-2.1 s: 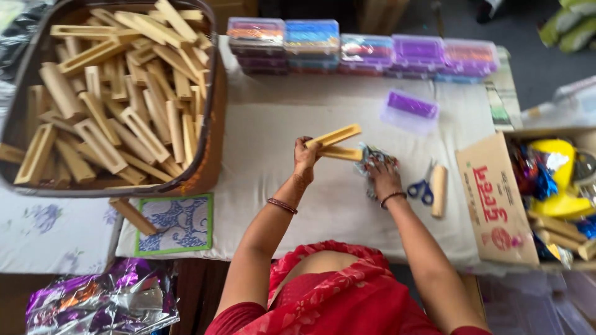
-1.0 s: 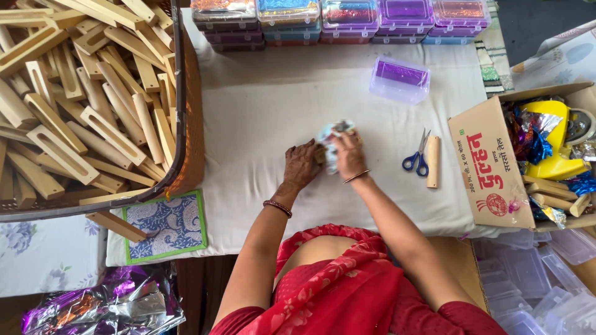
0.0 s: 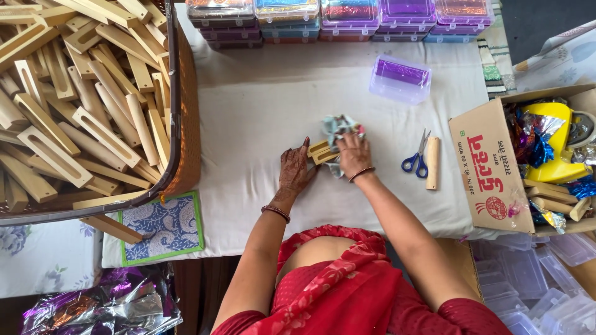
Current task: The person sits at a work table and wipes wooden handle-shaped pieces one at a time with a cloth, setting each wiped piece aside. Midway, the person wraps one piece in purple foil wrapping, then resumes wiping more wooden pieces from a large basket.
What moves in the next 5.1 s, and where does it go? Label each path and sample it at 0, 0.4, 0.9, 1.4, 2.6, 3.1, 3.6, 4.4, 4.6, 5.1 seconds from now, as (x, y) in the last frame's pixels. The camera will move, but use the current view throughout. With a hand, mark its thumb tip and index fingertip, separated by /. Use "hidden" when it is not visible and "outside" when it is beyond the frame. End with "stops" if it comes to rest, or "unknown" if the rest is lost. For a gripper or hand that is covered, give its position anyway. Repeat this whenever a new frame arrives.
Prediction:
light blue patterned cloth: (341, 134) (325, 136) (330, 143) (351, 138) (346, 141) (338, 147) (335, 151) (321, 145) (348, 142) (333, 142)
slotted wooden handle: (324, 145) (339, 138) (342, 137) (329, 143) (325, 145) (316, 150) (324, 146) (336, 139) (327, 144) hidden
slotted wooden handle: (328, 154) (346, 147) (349, 145) (333, 153) (329, 154) (319, 159) (328, 155) (341, 149) (330, 154) hidden
right hand: (341, 152)/(337, 142) (322, 159)/(315, 154) (325, 165)/(318, 157) (354, 151)/(350, 142) (347, 149)/(342, 145) (324, 159)/(323, 140) (324, 153)/(322, 142) (319, 169)/(316, 156) (353, 149)/(346, 135) (318, 164)/(320, 143)

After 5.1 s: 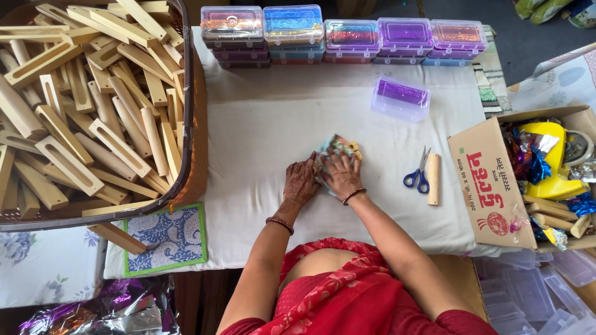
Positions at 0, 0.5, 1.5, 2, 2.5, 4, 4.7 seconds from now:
light blue patterned cloth: (336, 154) (340, 154) (344, 154) (341, 161) (326, 164) (346, 162) (340, 159)
slotted wooden handle: hidden hidden (327, 157) (330, 159) (343, 151) (333, 163) hidden
slotted wooden handle: hidden hidden (325, 170) (329, 171) (351, 163) (395, 154) (395, 154)
left hand: (321, 182)/(312, 152) (322, 179)/(313, 151) (323, 181)/(313, 152) (322, 178)/(313, 151) (316, 181)/(313, 152) (326, 165)/(326, 166) (313, 158)/(322, 167)
right hand: (322, 176)/(324, 156) (326, 179)/(334, 158) (333, 162)/(336, 152) (343, 165)/(337, 160) (322, 170)/(320, 162) (347, 168)/(340, 160) (330, 176)/(324, 172)

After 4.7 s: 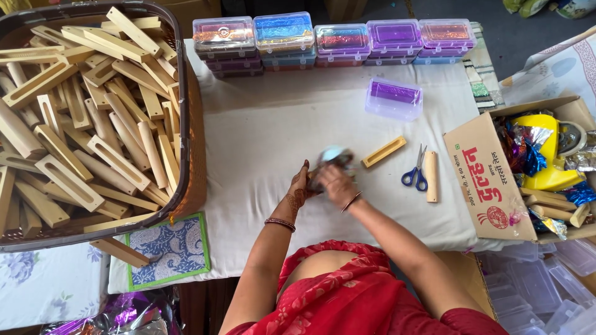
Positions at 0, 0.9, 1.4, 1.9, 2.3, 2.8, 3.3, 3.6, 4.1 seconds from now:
light blue patterned cloth: (333, 162) (350, 148) (351, 154) (309, 178) (333, 158) (333, 158) (326, 161) (346, 149) (349, 151)
slotted wooden handle: hidden (319, 174) (324, 167) (333, 161) (325, 169) (327, 167) (334, 159) (328, 163) (328, 162)
left hand: (307, 162)/(317, 170) (305, 162)/(314, 172) (313, 167)/(319, 176) stops
right hand: (325, 179)/(318, 175) (328, 180)/(313, 165) (341, 161)/(333, 144) (311, 169)/(302, 157) (333, 163)/(329, 151) (334, 175)/(322, 156) (331, 177)/(318, 164) (341, 159)/(337, 149) (346, 162)/(343, 149)

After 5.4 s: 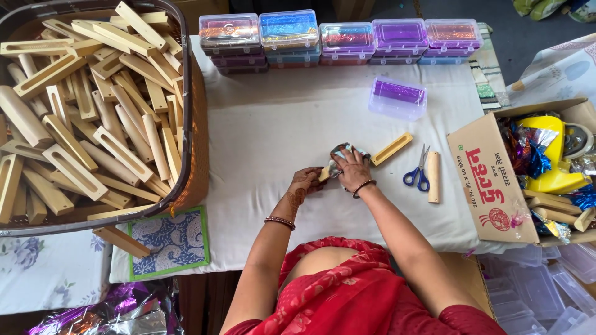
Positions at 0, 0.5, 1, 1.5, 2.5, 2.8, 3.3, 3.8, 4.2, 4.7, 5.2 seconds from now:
light blue patterned cloth: (344, 156) (358, 170) (341, 173) (335, 163) (358, 161) (333, 169) (362, 157) (360, 165) (345, 168) (337, 171) (350, 166)
slotted wooden handle: (330, 171) (323, 153) stops
slotted wooden handle: (391, 149) (384, 155) (364, 160) (345, 166) (338, 171) (346, 165) (345, 171) (352, 171) (352, 169) (354, 170) (340, 173)
left hand: (319, 171)/(323, 169) (315, 164)/(313, 154) (329, 187)/(327, 169) (328, 172)/(328, 173) (325, 175)/(326, 171) (320, 165)/(325, 173) (323, 177)/(324, 174) (332, 177)/(327, 173) (325, 180)/(321, 173) (327, 183)/(322, 175) (324, 171)/(324, 168)
right hand: (341, 174)/(333, 155) (359, 174)/(366, 164) (337, 190)/(333, 167) (337, 171)/(334, 162) (358, 171)/(351, 155) (336, 181)/(328, 170) (358, 171)/(354, 158) (361, 176)/(353, 164) (342, 185)/(332, 177) (336, 191)/(322, 183) (344, 176)/(339, 165)

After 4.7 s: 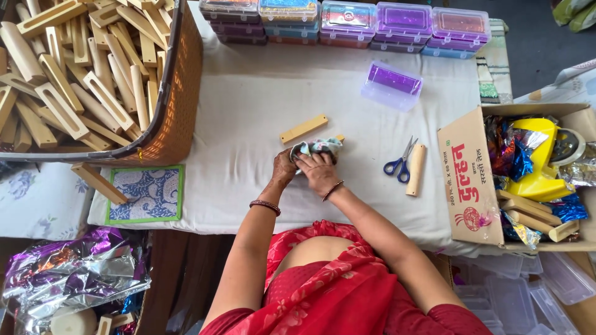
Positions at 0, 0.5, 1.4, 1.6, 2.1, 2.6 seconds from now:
light blue patterned cloth: (316, 150) (328, 146) (333, 144) (348, 137) (329, 141) (305, 146)
left hand: (304, 160)/(301, 152) (304, 149)/(306, 146) (300, 146)/(304, 153) (300, 147)/(305, 149) (306, 156)/(305, 154) (306, 156)/(305, 155)
right hand: (311, 169)/(299, 160) (321, 155)/(317, 143) (322, 155)/(316, 144) (348, 139)/(343, 129) (322, 158)/(320, 144) (307, 159)/(302, 150)

